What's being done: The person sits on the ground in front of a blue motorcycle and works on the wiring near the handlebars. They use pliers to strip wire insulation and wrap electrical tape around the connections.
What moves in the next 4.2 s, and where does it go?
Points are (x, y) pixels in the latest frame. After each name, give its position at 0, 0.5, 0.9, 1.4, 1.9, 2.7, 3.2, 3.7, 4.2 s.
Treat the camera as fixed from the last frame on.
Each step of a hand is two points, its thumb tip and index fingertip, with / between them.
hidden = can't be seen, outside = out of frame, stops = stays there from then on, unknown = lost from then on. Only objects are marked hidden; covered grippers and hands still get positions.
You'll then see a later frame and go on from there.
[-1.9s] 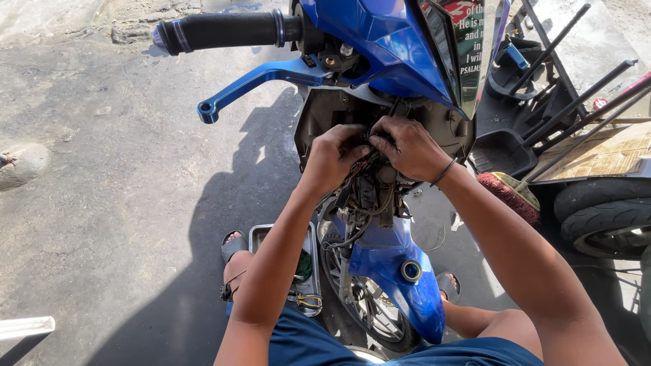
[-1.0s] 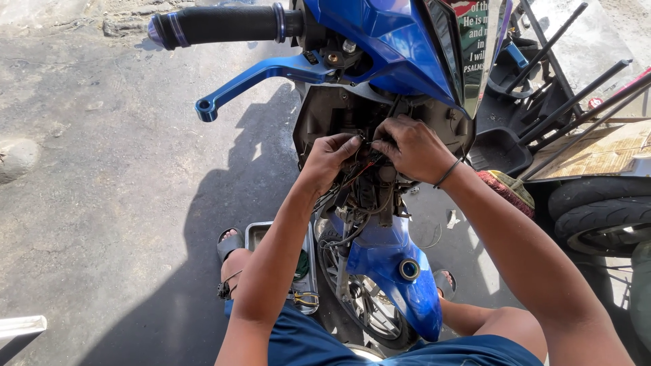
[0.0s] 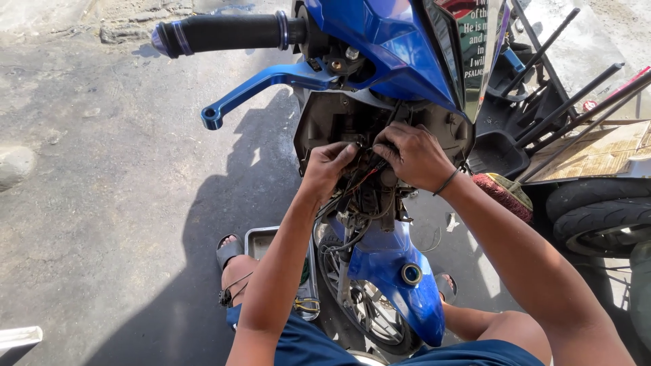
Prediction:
small black electrical tape roll: (357, 145) (362, 152) (365, 148) (373, 157) (368, 153) (368, 155) (365, 161) (370, 163) (369, 158)
black and orange wire bundle with connector: (349, 189) (360, 185) (353, 190) (358, 190) (358, 192) stops
left hand: (355, 146)/(362, 144) (364, 151)/(367, 140) (370, 152)/(368, 144) (369, 157)/(368, 151) (369, 155)/(370, 149) (372, 160)/(373, 152) (375, 154)/(375, 145) (371, 168)/(375, 158) (374, 162)/(375, 155)
right hand: (376, 141)/(377, 141) (371, 147)/(374, 145) (374, 150)/(374, 148) (380, 144)/(377, 143) (375, 152)/(375, 151) (376, 152)/(375, 151) (372, 157)/(373, 153) (379, 151)/(380, 149) (376, 155)/(377, 154)

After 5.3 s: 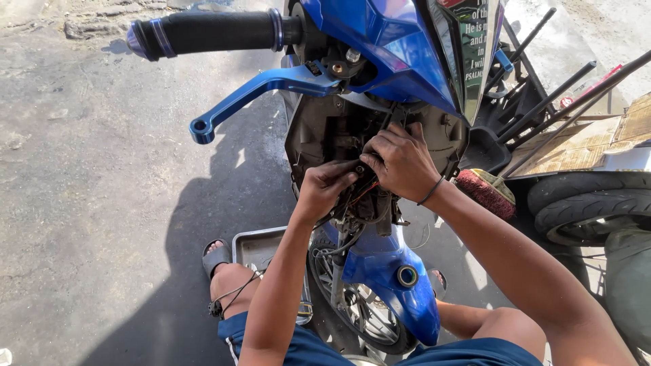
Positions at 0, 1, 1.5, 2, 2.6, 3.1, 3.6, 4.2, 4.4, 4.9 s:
small black electrical tape roll: (360, 169) (356, 168) (356, 166) (358, 170) (356, 169) (346, 168) (351, 164) (328, 184) (376, 207) (433, 293)
black and orange wire bundle with connector: (354, 196) (353, 195) (352, 196) (352, 198) (348, 197) (329, 201) (329, 204) (290, 230) (303, 222) (351, 183)
left hand: (356, 168)/(359, 160) (365, 167)/(355, 156) (360, 172)/(356, 154) (350, 172)/(354, 164) (348, 173)/(354, 164) (349, 163)/(349, 162) (349, 162)/(349, 159) (349, 158)/(352, 155) (335, 155)/(334, 148) (343, 160)/(341, 148)
right hand: (362, 152)/(369, 153) (354, 154)/(362, 154) (357, 157)/(364, 154) (360, 153)/(364, 154) (358, 153)/(363, 152) (348, 175)/(351, 168) (357, 163)/(363, 159) (323, 177)/(326, 167) (375, 207)/(367, 199) (438, 290)/(427, 285)

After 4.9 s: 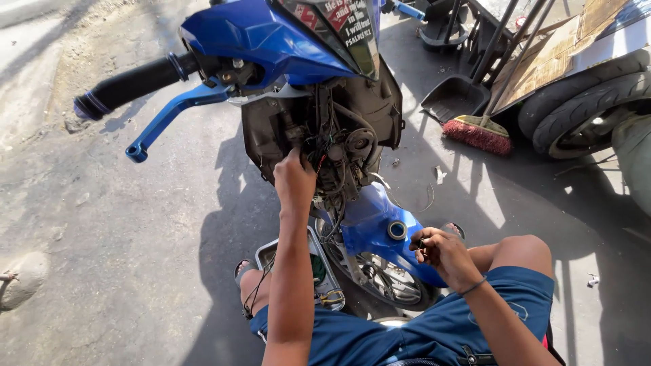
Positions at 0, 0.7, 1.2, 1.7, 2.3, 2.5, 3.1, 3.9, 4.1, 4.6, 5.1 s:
black and orange wire bundle with connector: (316, 173) (306, 179) (316, 153) (301, 174) (295, 169) (298, 169) (291, 175) (311, 183) (314, 180) (327, 159) (287, 206)
left hand: (301, 156)/(297, 147) (303, 157)/(300, 150) (313, 151)/(300, 139) (298, 138)/(303, 130) (299, 138)/(302, 136) (301, 138)/(305, 137) (304, 139)/(308, 139) (313, 149)/(313, 137) (315, 151)/(315, 145) (326, 150)/(316, 134) (330, 157)/(325, 147)
right hand: (423, 240)/(413, 239) (341, 130)/(347, 121) (335, 123)/(335, 119) (335, 123)/(331, 119) (333, 135)/(335, 133) (333, 134)/(334, 129) (332, 124)/(333, 122) (343, 132)/(347, 138) (349, 131)/(345, 140) (348, 131)/(340, 136) (338, 129)/(331, 134)

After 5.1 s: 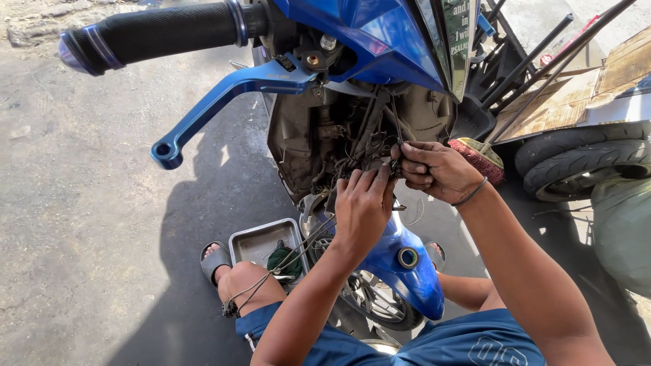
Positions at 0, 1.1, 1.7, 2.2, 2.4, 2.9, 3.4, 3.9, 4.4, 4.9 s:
black and orange wire bundle with connector: (328, 222) (351, 202) (360, 220) (381, 183) (377, 184) (388, 170) (393, 168) (393, 168) (394, 167) (354, 197)
left hand: (392, 179)/(388, 166) (318, 253)/(307, 257) (316, 323)/(317, 317) (395, 191)/(381, 159) (389, 183)/(381, 167) (382, 168)/(382, 161) (387, 173)/(382, 166) (389, 172)/(385, 170) (387, 171)/(383, 170) (420, 221)/(421, 204)
right hand: (405, 148)/(397, 152) (408, 145)/(399, 151) (404, 149)/(397, 160) (407, 146)/(401, 151) (405, 148)/(397, 150) (407, 149)/(396, 147) (405, 150)/(397, 146) (405, 150)/(393, 148) (437, 162)/(414, 155) (450, 212)/(431, 171)

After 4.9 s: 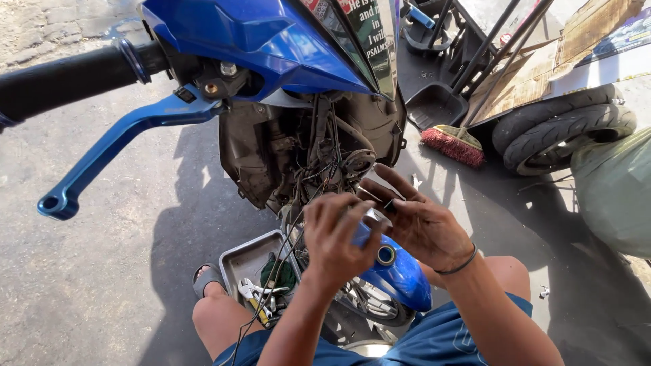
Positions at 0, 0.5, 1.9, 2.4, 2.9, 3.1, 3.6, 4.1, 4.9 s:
small black electrical tape roll: (380, 215) (391, 221) (390, 235) (391, 243) (396, 238) (399, 239) (392, 242) stops
left hand: (377, 218)/(373, 202) (391, 228)/(386, 215) (392, 246)/(385, 240) (390, 255)/(387, 246) (390, 252)/(385, 237) (384, 249)/(392, 240) (391, 253)/(387, 247) (393, 259)/(390, 248) (377, 262)/(390, 251)
right hand: (398, 206)/(377, 169) (410, 219)/(391, 208) (404, 239)/(395, 229) (403, 252)/(397, 235) (410, 237)/(405, 233) (412, 239)/(405, 233) (407, 242)/(400, 234) (415, 242)/(409, 236) (412, 251)/(411, 243)

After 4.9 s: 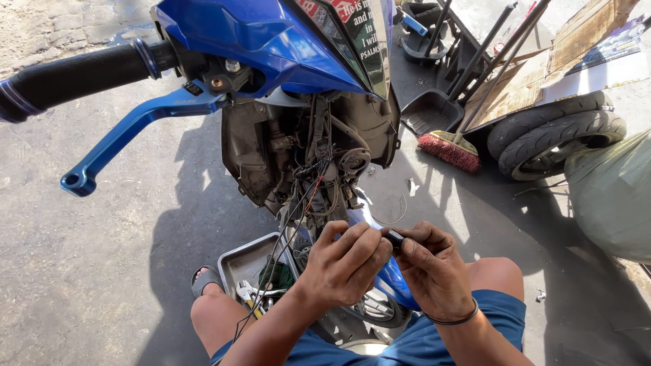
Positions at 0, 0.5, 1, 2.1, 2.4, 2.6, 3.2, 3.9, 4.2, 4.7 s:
small black electrical tape roll: (394, 238) (394, 238) (392, 237) (392, 228) (371, 224) (364, 222) (312, 174) (317, 157) (328, 159) (328, 150)
black and orange wire bundle with connector: (302, 204) (302, 204) (302, 204) (302, 204) (302, 204) (302, 204) (324, 177) (315, 191) (330, 178) (334, 172)
left hand: (375, 253)/(387, 243) (381, 247)/(382, 238) (375, 249)/(384, 242) (389, 239)/(387, 221) (365, 236)/(368, 227) (352, 226)/(353, 220) (319, 171)/(320, 171) (318, 158)/(321, 158) (332, 164)/(334, 162) (326, 147)/(330, 147)
right hand: (409, 245)/(408, 238) (408, 239)/(400, 234) (405, 245)/(407, 239) (406, 230)/(398, 223) (384, 235)/(381, 195) (366, 228)/(365, 216) (335, 151)/(333, 147) (327, 144)/(334, 143) (326, 143)/(334, 143) (329, 139)/(335, 141)

